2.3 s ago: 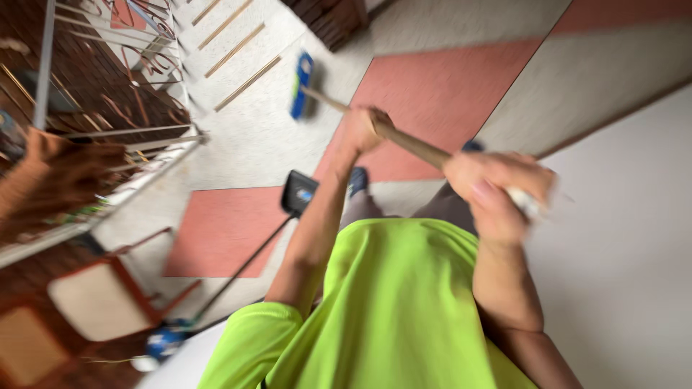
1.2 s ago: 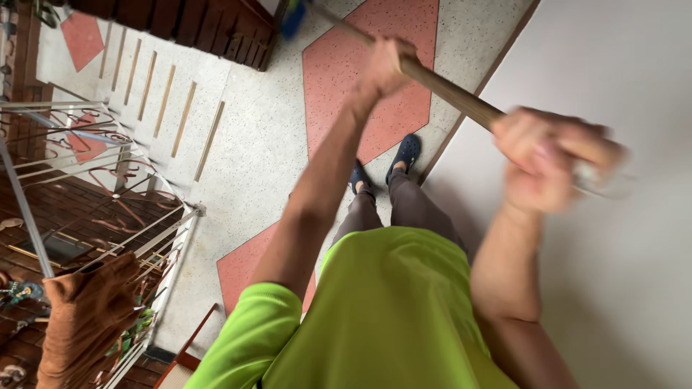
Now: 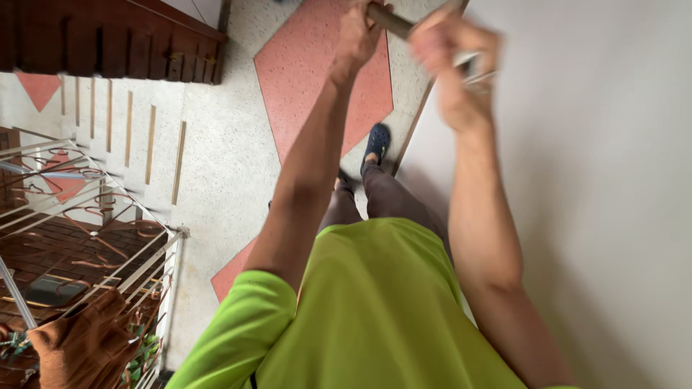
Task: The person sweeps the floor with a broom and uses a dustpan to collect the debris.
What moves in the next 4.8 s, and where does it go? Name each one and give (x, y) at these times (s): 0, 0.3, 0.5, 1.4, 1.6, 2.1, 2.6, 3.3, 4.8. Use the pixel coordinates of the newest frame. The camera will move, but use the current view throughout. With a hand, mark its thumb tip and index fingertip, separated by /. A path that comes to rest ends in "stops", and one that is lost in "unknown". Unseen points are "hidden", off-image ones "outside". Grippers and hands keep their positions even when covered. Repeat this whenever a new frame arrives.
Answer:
blue broom with wooden handle: (391, 22) (404, 89) (429, 116) (442, 102) (373, 48) (373, 97) (323, 116) (323, 180) (322, 182)
left hand: (382, 10)/(387, 9) (410, 67)/(401, 81) (420, 106)/(426, 107) (439, 82)/(437, 84) (376, 13)/(373, 21) (388, 76)/(382, 88) (339, 86)/(337, 94) (338, 153)/(334, 150) (336, 152)/(330, 156)
right hand: (435, 39)/(436, 63) (444, 111)/(449, 139) (521, 173)/(529, 168) (542, 186)/(554, 192) (402, 117)/(407, 116) (409, 165)/(425, 164) (369, 195)/(382, 192) (366, 282)/(378, 279) (348, 241)/(352, 242)

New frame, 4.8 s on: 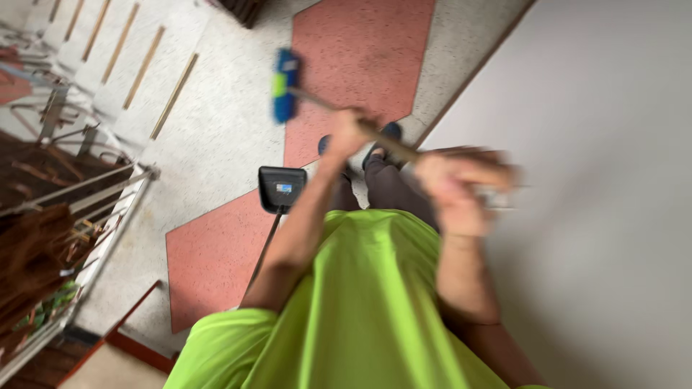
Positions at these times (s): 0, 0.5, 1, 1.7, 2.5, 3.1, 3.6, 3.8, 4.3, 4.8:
blue broom with wooden handle: (381, 138) (380, 109) (369, 108) outside (444, 32) (426, 92) (393, 168) (405, 182) (385, 189) (421, 55)
left hand: (379, 122)/(371, 126) (361, 105)/(369, 94) (360, 101)/(357, 105) outside (435, 64)/(422, 72) (433, 113)/(421, 101) (382, 166)/(376, 159) (408, 178)/(401, 172) (376, 181)/(371, 171) (426, 59)/(410, 58)
right hand: (449, 180)/(444, 186) (505, 145)/(515, 153) (435, 109)/(434, 119) outside (533, 17)/(503, 41) (425, 97)/(402, 124) (392, 250)/(376, 264) (386, 248)/(374, 257) (382, 270)/(377, 288) (432, 143)/(425, 150)

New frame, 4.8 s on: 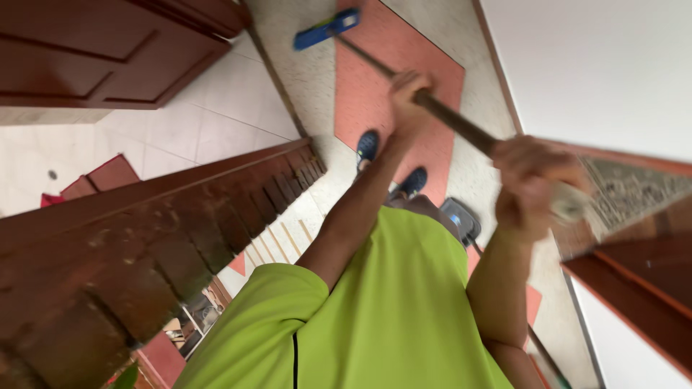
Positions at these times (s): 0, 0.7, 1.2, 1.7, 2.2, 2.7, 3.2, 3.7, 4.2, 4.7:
blue broom with wooden handle: (436, 108) (340, 79) (432, 128) (405, 153) (476, 183) (470, 164) (409, 95) (318, 42) (466, 101) (475, 110)
left hand: (435, 80)/(426, 95) (355, 91)/(345, 93) (428, 123)/(418, 133) (398, 131)/(396, 137) (459, 159)/(451, 167) (461, 142)/(454, 156) (398, 78)/(396, 85) (332, 54)/(321, 58) (464, 119)/(442, 119) (489, 117)/(471, 115)
right hand: (525, 177)/(527, 184) (349, 102)/(364, 116) (522, 217)/(513, 212) (451, 191)/(458, 208) (607, 261)/(617, 269) (574, 193)/(592, 206) (522, 120)/(518, 123) (336, 50)/(335, 74) (563, 151)/(557, 182) (494, 168)/(492, 195)

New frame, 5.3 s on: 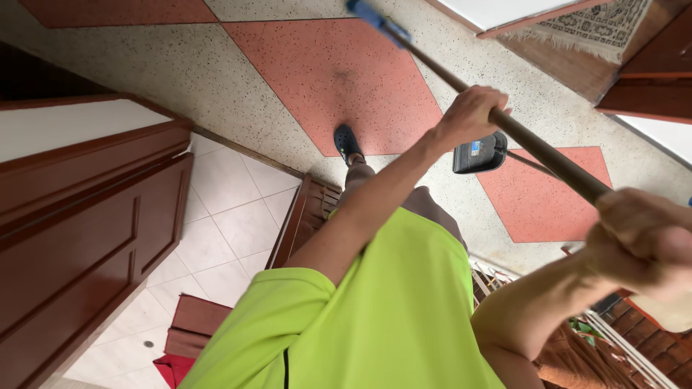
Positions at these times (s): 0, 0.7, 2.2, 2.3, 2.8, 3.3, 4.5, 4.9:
blue broom with wooden handle: (510, 128) (552, 168) (607, 213) (626, 209) (668, 167) (626, 159) (505, 50) (430, 41)
black long-handled dustpan: (480, 152) (480, 152) (480, 152) (484, 154) (487, 158) (478, 155) (388, 124) (385, 115)
left hand: (502, 122)/(487, 125) (528, 150)/(522, 149) (594, 229)/(573, 205) (604, 227)/(580, 199) (623, 193)/(600, 188) (584, 189)/(568, 190) (470, 169)/(460, 165) (459, 157)/(447, 152)
right hand: (639, 219)/(641, 260) outside (626, 186)/(636, 190) (651, 179)/(659, 182) (680, 152)/(674, 155) (646, 146)/(634, 146) outside outside

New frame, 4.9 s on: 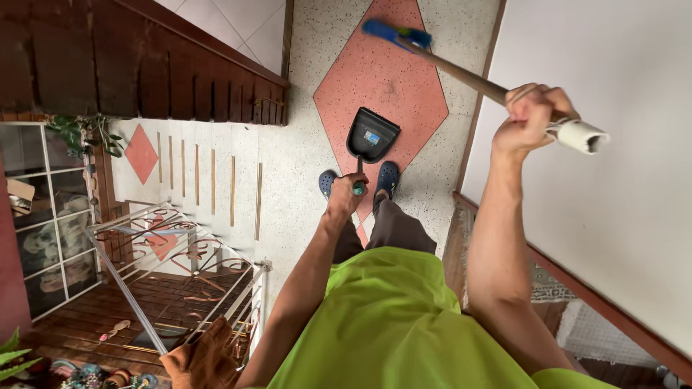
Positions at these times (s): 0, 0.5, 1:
blue broom with wooden handle: (470, 79) (475, 121) (470, 104)
left hand: (367, 191)/(367, 181) (361, 177)/(361, 167) (354, 187)/(356, 178)
right hand: (540, 98)/(541, 118) (596, 126)/(587, 147) (657, 142)/(626, 159)

